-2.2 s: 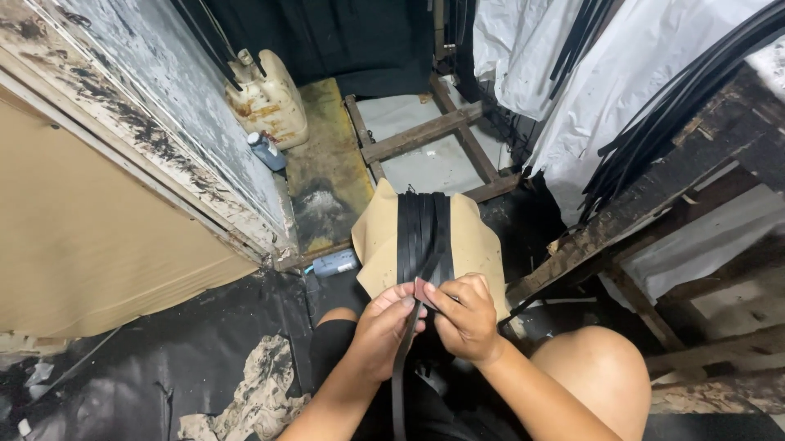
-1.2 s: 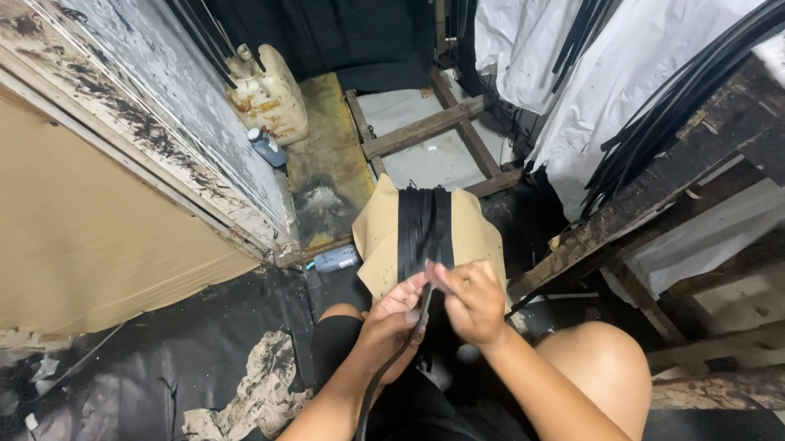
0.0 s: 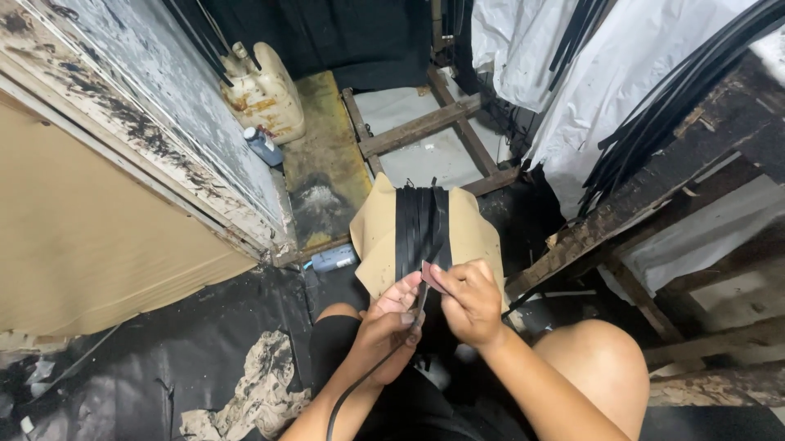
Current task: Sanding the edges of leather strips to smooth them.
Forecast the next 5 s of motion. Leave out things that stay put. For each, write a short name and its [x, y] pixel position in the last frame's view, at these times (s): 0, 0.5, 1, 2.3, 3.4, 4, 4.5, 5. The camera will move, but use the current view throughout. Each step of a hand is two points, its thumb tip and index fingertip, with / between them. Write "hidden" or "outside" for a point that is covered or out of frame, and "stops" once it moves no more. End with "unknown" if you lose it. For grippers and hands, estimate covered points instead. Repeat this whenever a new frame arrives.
small reddish sandpaper piece: [430, 276] [420, 288] [409, 312] [432, 267] [414, 290] [404, 306] [407, 303] [426, 277]
left hand: [413, 317]/[421, 276] [412, 308]/[417, 270] [415, 308]/[420, 264] [410, 309]/[421, 270] [409, 313]/[415, 272] [407, 312]/[414, 270] [412, 294]/[414, 261] [410, 304]/[420, 265]
right hand: [453, 283]/[435, 270] [445, 301]/[425, 284] [440, 310]/[415, 306] [455, 277]/[439, 261] [434, 301]/[407, 290] [430, 304]/[412, 293] [436, 302]/[416, 296] [446, 285]/[429, 268]

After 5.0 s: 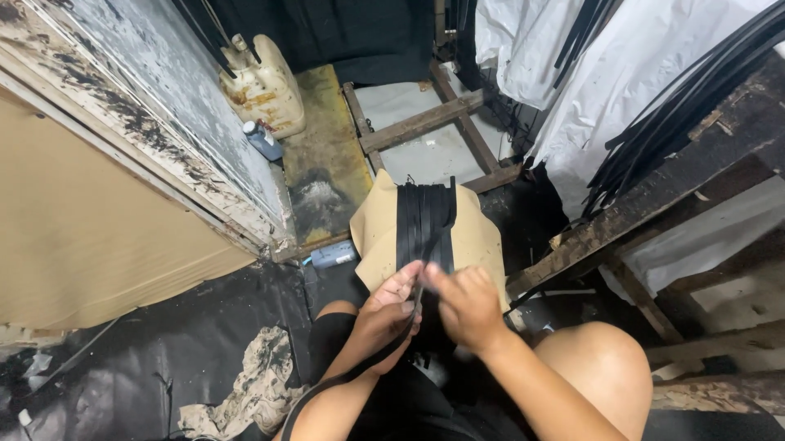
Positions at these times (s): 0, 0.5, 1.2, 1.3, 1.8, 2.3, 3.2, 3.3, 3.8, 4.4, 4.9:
long black leather strip: [386, 350] [384, 349] [404, 352] [392, 357] [404, 361] [398, 363] [398, 367] [402, 368] [391, 371] stops
small reddish sandpaper piece: [428, 278] [402, 316] [423, 276] [406, 310] [435, 269] [409, 313] [412, 306] [431, 273] [398, 325] [403, 319] [430, 269]
left hand: [412, 305]/[422, 265] [412, 309]/[421, 267] [417, 298]/[424, 281] [411, 298]/[416, 265] [417, 316]/[426, 274] [416, 309]/[420, 272] [413, 311]/[417, 268] [416, 313]/[421, 269] [407, 310]/[414, 269] [411, 301]/[414, 263] [416, 313]/[422, 267]
right hand: [449, 286]/[432, 269] [413, 314]/[406, 312] [445, 281]/[428, 269] [414, 310]/[406, 302] [445, 273]/[438, 260] [425, 313]/[411, 307] [435, 308]/[415, 297] [448, 278]/[433, 264] [423, 327]/[401, 319] [419, 320]/[405, 313] [447, 273]/[434, 260]

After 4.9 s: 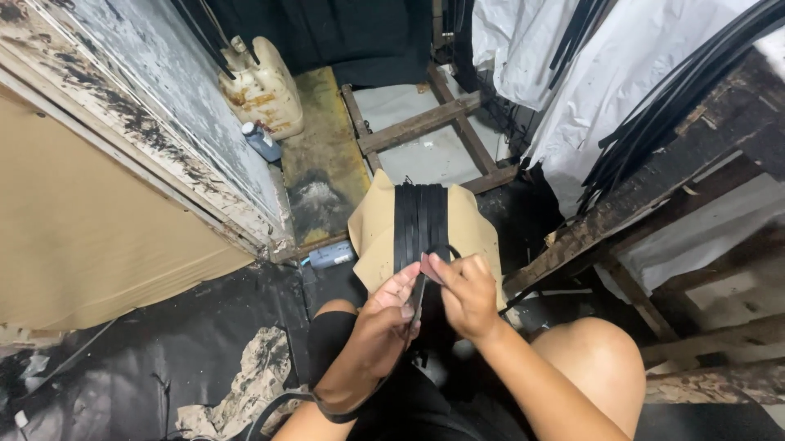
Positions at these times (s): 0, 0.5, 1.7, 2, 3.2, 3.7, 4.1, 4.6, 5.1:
long black leather strip: [395, 367] [416, 367] [403, 371] [394, 370] [404, 368] [401, 369] [401, 368] [404, 369] [423, 367]
small reddish sandpaper piece: [429, 267] [427, 272] [406, 316] [408, 321] [409, 304] [431, 271] [424, 282] [429, 277] [436, 262]
left hand: [415, 311]/[421, 266] [413, 292]/[417, 280] [407, 309]/[418, 267] [406, 312]/[418, 268] [417, 303]/[418, 264] [413, 318]/[423, 272] [413, 318]/[420, 270] [420, 321]/[430, 270] [419, 304]/[430, 285]
right hand: [445, 271]/[433, 258] [437, 277]/[429, 265] [427, 316]/[412, 307] [424, 323]/[410, 319] [429, 307]/[413, 297] [447, 276]/[438, 262] [442, 285]/[423, 277] [451, 282]/[434, 269] [449, 268]/[439, 253]

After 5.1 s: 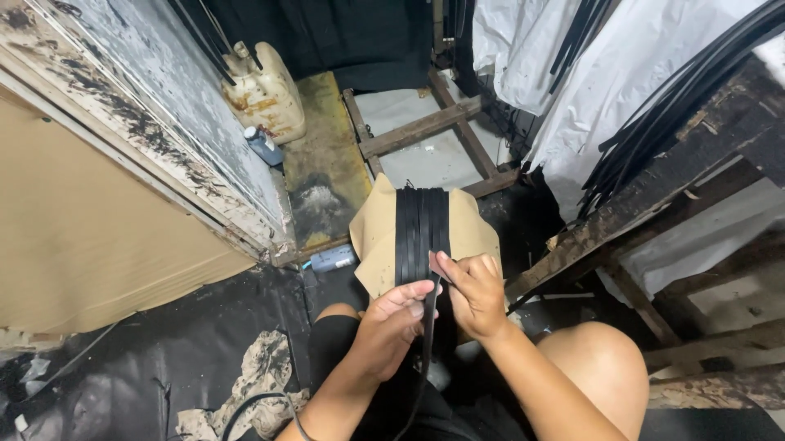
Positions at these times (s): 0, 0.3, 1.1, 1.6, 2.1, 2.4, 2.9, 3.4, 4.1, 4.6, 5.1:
long black leather strip: [424, 370] [400, 372] [396, 370] [417, 368] [404, 373] [403, 372] [407, 369] [398, 369] [405, 371] [407, 363] [412, 359]
small reddish sandpaper piece: [437, 265] [406, 323] [435, 272] [429, 275] [404, 327] [404, 321] [432, 269] [412, 314] [433, 277] [415, 310] [423, 290]
left hand: [421, 307]/[431, 287] [415, 315]/[426, 274] [413, 320]/[422, 271] [417, 301]/[422, 283] [412, 304]/[417, 265] [414, 310]/[421, 266] [419, 319]/[425, 272] [412, 321]/[422, 272] [418, 325]/[432, 273] [417, 317]/[421, 273] [418, 324]/[430, 278]
right hand: [450, 271]/[440, 256] [428, 337]/[410, 318] [447, 275]/[439, 262] [439, 279]/[431, 266] [428, 332]/[407, 320] [427, 324]/[408, 315] [453, 274]/[437, 261] [430, 320]/[413, 308] [456, 282]/[441, 267] [426, 312]/[418, 303] [433, 296]/[414, 291]

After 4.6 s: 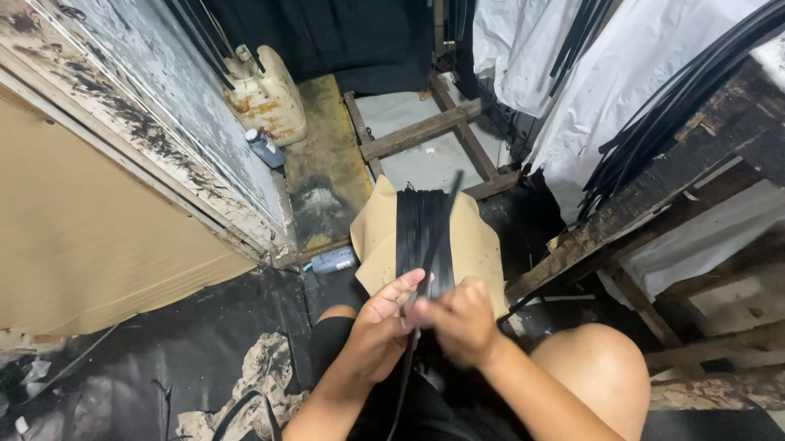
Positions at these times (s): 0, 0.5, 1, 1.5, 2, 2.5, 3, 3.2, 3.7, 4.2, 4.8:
long black leather strip: [408, 364] [413, 360] [409, 361] [413, 363] [413, 359] [422, 355] [416, 355] [406, 360] [408, 360] [423, 360] [406, 361]
small reddish sandpaper piece: [416, 311] [424, 291] [423, 292] [408, 320] [433, 276] [430, 278] [429, 277] [417, 304] [415, 305] [423, 285] [436, 274]
left hand: [418, 318]/[422, 274] [419, 325]/[431, 279] [416, 326]/[430, 280] [416, 305]/[420, 271] [418, 322]/[425, 280] [420, 302]/[430, 284] [422, 317]/[433, 277] [413, 325]/[423, 283] [414, 328]/[423, 285] [419, 304]/[419, 294] [419, 320]/[431, 279]
right hand: [427, 313]/[419, 304] [434, 297]/[415, 292] [423, 302]/[422, 285] [428, 325]/[411, 311] [456, 280]/[441, 267] [447, 282]/[434, 269] [448, 283]/[436, 268] [431, 306]/[420, 298] [412, 303]/[434, 317] [439, 289]/[428, 276] [456, 276]/[440, 262]

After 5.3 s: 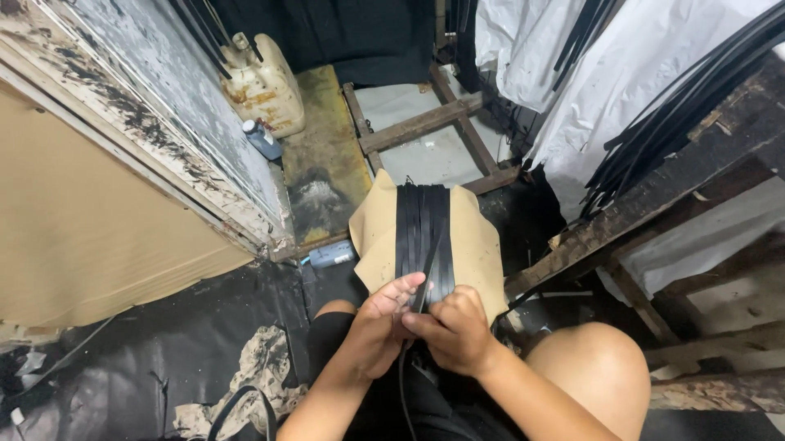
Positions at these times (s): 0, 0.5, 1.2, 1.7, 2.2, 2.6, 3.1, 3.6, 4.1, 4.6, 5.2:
long black leather strip: [401, 361] [411, 365] [401, 364] [420, 361] stops
small reddish sandpaper piece: [404, 325] [407, 316] [409, 310] [417, 302] [416, 295] [414, 306] [407, 318] [434, 273] [423, 296] [428, 286] [419, 296]
left hand: [412, 308]/[423, 278] [410, 302]/[414, 265] [413, 324]/[424, 281] [415, 303]/[418, 274] [412, 292]/[418, 275] [418, 305]/[420, 270] [409, 294]/[411, 262] [421, 311]/[431, 279] [418, 312]/[427, 279] [424, 310]/[435, 278] [416, 303]/[422, 269]
right hand: [421, 325]/[407, 319] [430, 321]/[412, 310] [432, 323]/[415, 306] [437, 303]/[421, 294] [433, 296]/[422, 286] [438, 310]/[420, 297] [431, 324]/[410, 311] [442, 277]/[438, 264] [445, 301]/[430, 288] [431, 294]/[434, 281] [434, 303]/[421, 291]

